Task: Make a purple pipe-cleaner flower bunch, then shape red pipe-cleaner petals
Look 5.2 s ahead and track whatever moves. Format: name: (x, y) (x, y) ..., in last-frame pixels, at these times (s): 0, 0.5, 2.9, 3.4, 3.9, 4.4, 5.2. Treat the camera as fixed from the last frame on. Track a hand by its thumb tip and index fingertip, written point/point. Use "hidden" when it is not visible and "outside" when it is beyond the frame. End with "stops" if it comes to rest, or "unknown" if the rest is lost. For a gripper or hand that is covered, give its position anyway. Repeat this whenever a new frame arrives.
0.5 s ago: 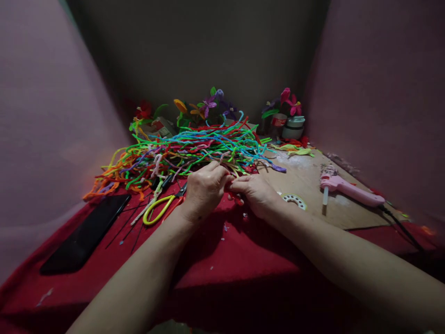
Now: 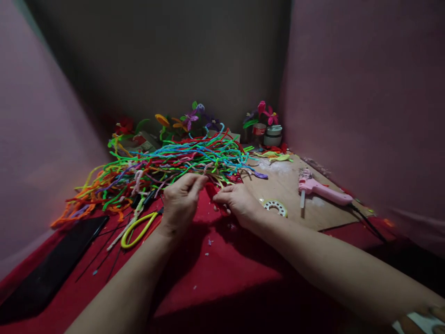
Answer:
folded red pipe-cleaner petal: (211, 190) (219, 183) (265, 179) stops
long red pipe cleaner: hidden hidden hidden (253, 184) (236, 163) (234, 175) (232, 171)
left hand: (206, 179)/(207, 183) (220, 194)/(213, 201) unknown
right hand: (214, 201)/(217, 206) (216, 188)/(214, 186) (196, 234)/(207, 231) (199, 232)/(210, 232) (217, 193)/(219, 206) (235, 166)/(232, 173) (237, 160)/(235, 157)

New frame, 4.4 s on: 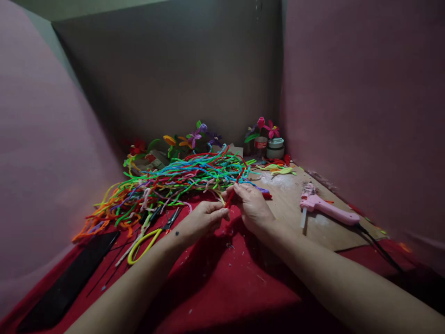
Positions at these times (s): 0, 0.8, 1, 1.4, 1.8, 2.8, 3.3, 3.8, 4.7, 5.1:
long red pipe cleaner: (232, 194) (229, 191) (225, 187) (247, 180) (250, 179) (250, 186) (241, 193) (239, 196) (233, 199) (237, 204)
scissors with yellow and orange handles: (159, 236) (159, 236) (159, 236) (159, 236) (159, 236) (159, 236) (159, 236) (162, 233) (196, 241) (196, 240)
left hand: (232, 210)/(226, 221) (218, 205)/(219, 216) (220, 207)/(221, 217) (219, 212)/(219, 221) (214, 211)/(217, 217) (216, 209)/(217, 221) (152, 238)/(153, 239) (148, 249)/(151, 238) (189, 254)/(200, 232) (183, 255)/(196, 232)
right hand: (232, 185)/(229, 192) (232, 180)/(231, 177) (222, 196)/(217, 195) (239, 180)/(236, 182) (241, 178)/(238, 178) (220, 203)/(219, 210) (222, 204)/(221, 203) (219, 208)/(221, 205) (216, 217)/(220, 210) (216, 217)/(221, 211)

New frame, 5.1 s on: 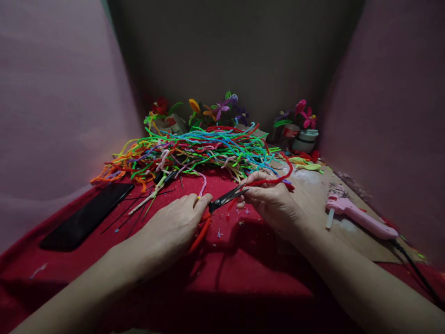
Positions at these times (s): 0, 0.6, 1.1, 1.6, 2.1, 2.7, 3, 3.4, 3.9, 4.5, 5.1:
long red pipe cleaner: (271, 182) (269, 185) (268, 186) (269, 184) (271, 186) (272, 195) (269, 190) (264, 189) (277, 187) stops
scissors with yellow and orange handles: (207, 211) (207, 214) (207, 215) (199, 204) (203, 215) (205, 188) (209, 190) (208, 185) (207, 193) (205, 216) (205, 221)
left hand: (196, 220)/(211, 202) (198, 218)/(209, 211) (190, 223)/(209, 206) (186, 217)/(203, 196) (195, 224)/(208, 207) (230, 206)/(226, 189) (231, 206)/(226, 188) (231, 200)/(226, 179) (212, 207)/(214, 186) (196, 224)/(204, 208) (201, 230)/(213, 213)
right hand: (245, 191)/(250, 186) (244, 196)/(250, 189) (245, 196)/(252, 189) (244, 192)/(252, 189) (246, 197)/(254, 190) (239, 203)/(245, 196) (235, 198)/(234, 205) (238, 197)/(237, 199) (240, 191)/(240, 193) (240, 194)/(237, 195) (240, 196)/(237, 197)

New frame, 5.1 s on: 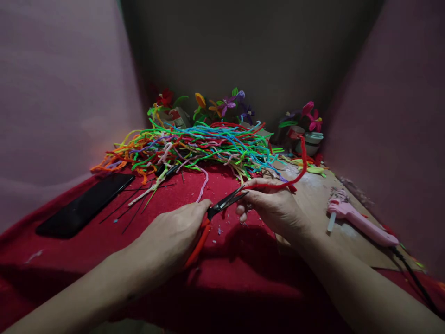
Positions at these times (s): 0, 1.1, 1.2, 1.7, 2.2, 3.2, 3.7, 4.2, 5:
folded red pipe-cleaner petal: (292, 189) (292, 189) (292, 189) (292, 189) (292, 189) (292, 189) (292, 189) (292, 189) (300, 206)
long red pipe cleaner: (280, 186) (278, 188) (278, 188) (277, 188) (275, 187) (237, 169) (229, 166) (232, 214) (230, 206)
scissors with yellow and orange handles: (208, 216) (207, 218) (206, 218) (193, 204) (164, 191) stops
left hand: (202, 225)/(214, 209) (197, 225)/(209, 220) (197, 225)/(208, 220) (190, 215)/(196, 209) (208, 190)/(216, 167) (191, 156)/(202, 153) (206, 150)/(216, 151) (253, 172)/(248, 185) (234, 168)/(233, 174)
right hand: (245, 193)/(242, 194) (242, 196)/(241, 196) (243, 196)/(241, 196) (242, 196)/(239, 199) (248, 189)/(242, 190) (277, 161)/(274, 157) (259, 168)/(248, 170) (243, 182)/(234, 197) (308, 204)/(301, 205)

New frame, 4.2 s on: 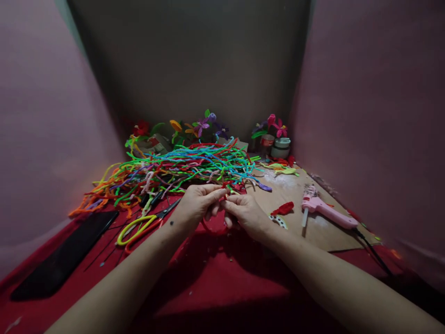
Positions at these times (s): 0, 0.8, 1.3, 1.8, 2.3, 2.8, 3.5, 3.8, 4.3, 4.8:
folded red pipe-cleaner petal: (283, 209) (280, 209) (257, 191) (264, 189) stops
long red pipe cleaner: (215, 233) (213, 226) (216, 224) (205, 219) (212, 215) (206, 199) (205, 192) (203, 189) (214, 190) (212, 202)
left hand: (228, 191)/(226, 202) (211, 190)/(212, 195) (208, 189)/(211, 190) (203, 184)/(204, 184) (198, 181)/(197, 179) (199, 180)/(193, 184) (210, 187)/(214, 194) (210, 187)/(213, 193) (219, 198)/(218, 201) (215, 195)/(207, 200)
right hand: (221, 201)/(216, 215) (285, 206)/(280, 207) (254, 183)/(249, 184) (220, 194)/(218, 206) (218, 200)/(219, 212) (211, 205)/(208, 214) (220, 203)/(216, 204) (215, 206)/(216, 207) (215, 207)/(218, 212) (214, 206)/(213, 210)

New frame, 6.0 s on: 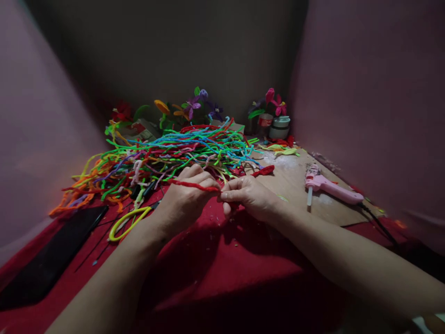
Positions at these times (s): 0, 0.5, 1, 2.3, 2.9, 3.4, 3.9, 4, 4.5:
long red pipe cleaner: (201, 187) (198, 202) (214, 173) (205, 207) (203, 216) (219, 215) (232, 217) (231, 218) (228, 212)
left hand: (217, 192)/(220, 197) (218, 194)/(210, 202) (221, 188)/(217, 194) (219, 194)/(211, 205) (218, 185)/(213, 195) (220, 187)/(220, 194) (223, 187)/(221, 193) (225, 188)/(221, 198) (222, 183)/(217, 193)
right hand: (220, 199)/(226, 205) (224, 200)/(225, 210) (221, 193)/(223, 200) (226, 185)/(214, 181) (218, 200)/(218, 206) (217, 193)/(226, 205) (218, 203)/(223, 208) (218, 204)/(221, 209) (219, 197)/(224, 203)

